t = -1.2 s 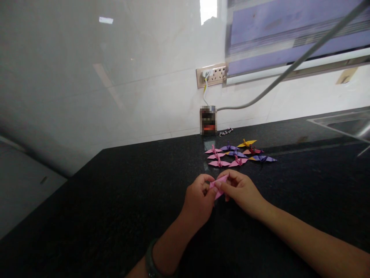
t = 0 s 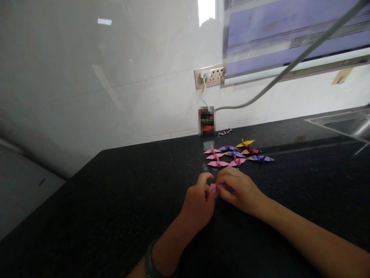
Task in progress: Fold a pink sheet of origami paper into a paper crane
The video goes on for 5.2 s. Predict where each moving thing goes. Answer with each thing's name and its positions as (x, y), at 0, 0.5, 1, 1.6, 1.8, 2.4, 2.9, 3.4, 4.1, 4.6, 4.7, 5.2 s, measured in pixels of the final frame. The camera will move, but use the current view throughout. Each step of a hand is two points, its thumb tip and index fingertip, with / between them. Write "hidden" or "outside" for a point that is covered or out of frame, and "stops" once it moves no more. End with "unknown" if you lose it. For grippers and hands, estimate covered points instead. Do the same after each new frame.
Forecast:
pink origami paper: (215, 189) (212, 183) (215, 188) (214, 187) (214, 188) (213, 192) (215, 191) (218, 192) (212, 184) (211, 192) (212, 186) (207, 177)
left hand: (214, 188)/(216, 179) (211, 185)/(207, 177) (218, 185)/(217, 184) (214, 182)/(216, 185) (213, 181)/(217, 185) (214, 180)/(219, 184) (216, 184)/(218, 182) (219, 187)/(216, 180) (212, 176)/(209, 171) (206, 173)/(215, 176) (205, 172)/(215, 178) (206, 174)/(210, 180)
right hand: (221, 188)/(217, 187) (229, 171)/(227, 172) (219, 180)/(219, 182) (222, 174)/(221, 185) (220, 178)/(219, 187) (219, 179)/(219, 188) (219, 179)/(219, 182) (216, 187)/(218, 185) (223, 173)/(214, 174) (214, 187)/(217, 189) (215, 181)/(217, 184) (215, 184)/(210, 173)

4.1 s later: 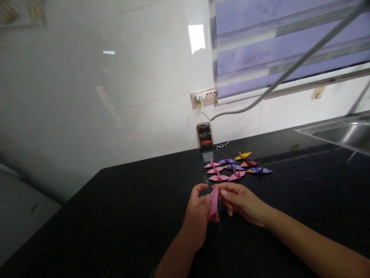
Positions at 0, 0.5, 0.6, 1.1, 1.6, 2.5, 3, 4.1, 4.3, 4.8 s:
pink origami paper: (213, 202) (214, 211) (214, 204) (208, 195) (218, 202) (214, 197) (214, 196) (217, 197) stops
left hand: (213, 195)/(210, 189) (207, 191)/(216, 194) (206, 191)/(216, 196) (207, 192)/(212, 197) (218, 202)/(220, 205) (213, 196)/(215, 200) (212, 196)/(215, 199) (213, 196)/(217, 196) stops
right hand: (223, 191)/(214, 192) (215, 206)/(219, 207) (216, 200)/(219, 202) (217, 202)/(212, 191) (221, 196)/(215, 190) (221, 190)/(216, 187) (223, 189)/(216, 187) (221, 195)/(217, 189) (220, 195)/(218, 192) (220, 197)/(218, 194)

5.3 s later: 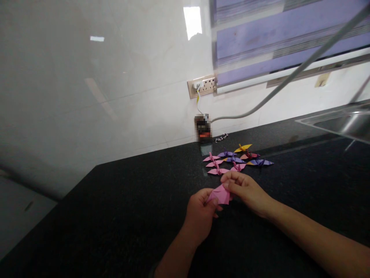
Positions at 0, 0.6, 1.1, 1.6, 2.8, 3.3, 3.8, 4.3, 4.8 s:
pink origami paper: (220, 195) (219, 195) (217, 192) (214, 191) (215, 190) (212, 192) (217, 193) (217, 194) (221, 192)
left hand: (219, 199)/(223, 194) (217, 198)/(222, 196) (215, 194)/(219, 191) (213, 193)/(217, 191) (220, 194)/(223, 195) (216, 192)/(220, 189) stops
right hand: (224, 186)/(224, 184) (226, 189)/(221, 190) (223, 195)/(218, 191) (225, 194)/(221, 195) (222, 189)/(218, 197) (220, 209)/(209, 200) (220, 194)/(221, 186) (216, 198)/(215, 197) (220, 188)/(221, 193)

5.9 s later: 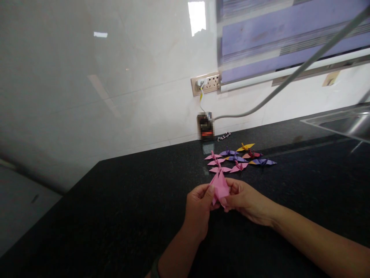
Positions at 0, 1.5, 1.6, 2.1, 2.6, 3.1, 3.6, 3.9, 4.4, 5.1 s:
pink origami paper: (220, 188) (219, 195) (218, 195) (215, 197) (215, 200) (214, 201) (217, 201) (223, 198) (220, 201) (219, 194)
left hand: (214, 186)/(218, 187) (217, 193)/(215, 187) (219, 194)/(214, 184) (214, 190)/(203, 178) (211, 186)/(214, 185) (212, 187)/(213, 180) (214, 187)/(219, 184) (213, 184)/(218, 181) (217, 189)/(221, 187) (215, 187)/(219, 187)
right hand: (221, 202)/(214, 188) (225, 193)/(221, 188) (225, 192)/(221, 191) (221, 195)/(218, 188) (219, 191)/(218, 194) (218, 195)/(215, 193) (220, 194)/(218, 193) (226, 190)/(221, 193) (222, 194)/(221, 196) (224, 190)/(221, 191)

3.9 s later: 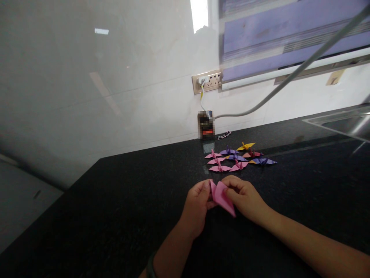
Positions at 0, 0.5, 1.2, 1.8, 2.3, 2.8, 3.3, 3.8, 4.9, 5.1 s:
pink origami paper: (221, 197) (218, 200) (217, 193) (215, 193) (216, 194) (217, 194) (219, 202) (228, 205) (223, 200) (220, 195)
left hand: (212, 184)/(217, 181) (216, 188)/(220, 186) (213, 186)/(218, 186) (214, 189)/(215, 184) (210, 185)/(215, 184) (208, 183)/(213, 183) (216, 189)/(213, 187) (224, 197)/(226, 199) (224, 196)/(221, 193) (217, 190)/(217, 193)
right hand: (225, 190)/(220, 192) (220, 193)/(219, 196) (223, 189)/(220, 190) (224, 195)/(219, 196) (223, 193)/(220, 195) (220, 190)/(221, 194) (220, 197)/(225, 199) (222, 196)/(222, 194) (224, 183)/(224, 190) (223, 184)/(224, 188)

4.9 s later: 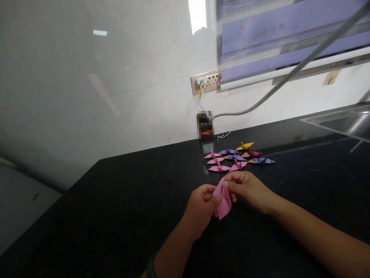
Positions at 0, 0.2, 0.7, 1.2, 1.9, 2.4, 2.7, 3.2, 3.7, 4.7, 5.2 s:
pink origami paper: (222, 198) (219, 194) (215, 192) (213, 190) (218, 190) (222, 189) (223, 190) (217, 190) (211, 190) (216, 193) (209, 190)
left hand: (223, 194)/(221, 192) (216, 189)/(216, 192) (223, 192)/(222, 192) (215, 187)/(216, 187) (215, 195)/(220, 182) (215, 198)/(220, 181) (216, 198)/(222, 182) (216, 193)/(220, 185) (211, 186)/(215, 187) (216, 191)/(218, 202) (212, 187)/(216, 190)
right hand: (223, 182)/(223, 189) (222, 183)/(223, 187) (222, 188)/(221, 193) (223, 187)/(222, 192) (225, 188)/(221, 189) (227, 187)/(223, 188) (227, 187)/(223, 188) (224, 189)/(218, 190) (220, 188)/(219, 192) (221, 190)/(216, 192) (222, 195)/(211, 189)

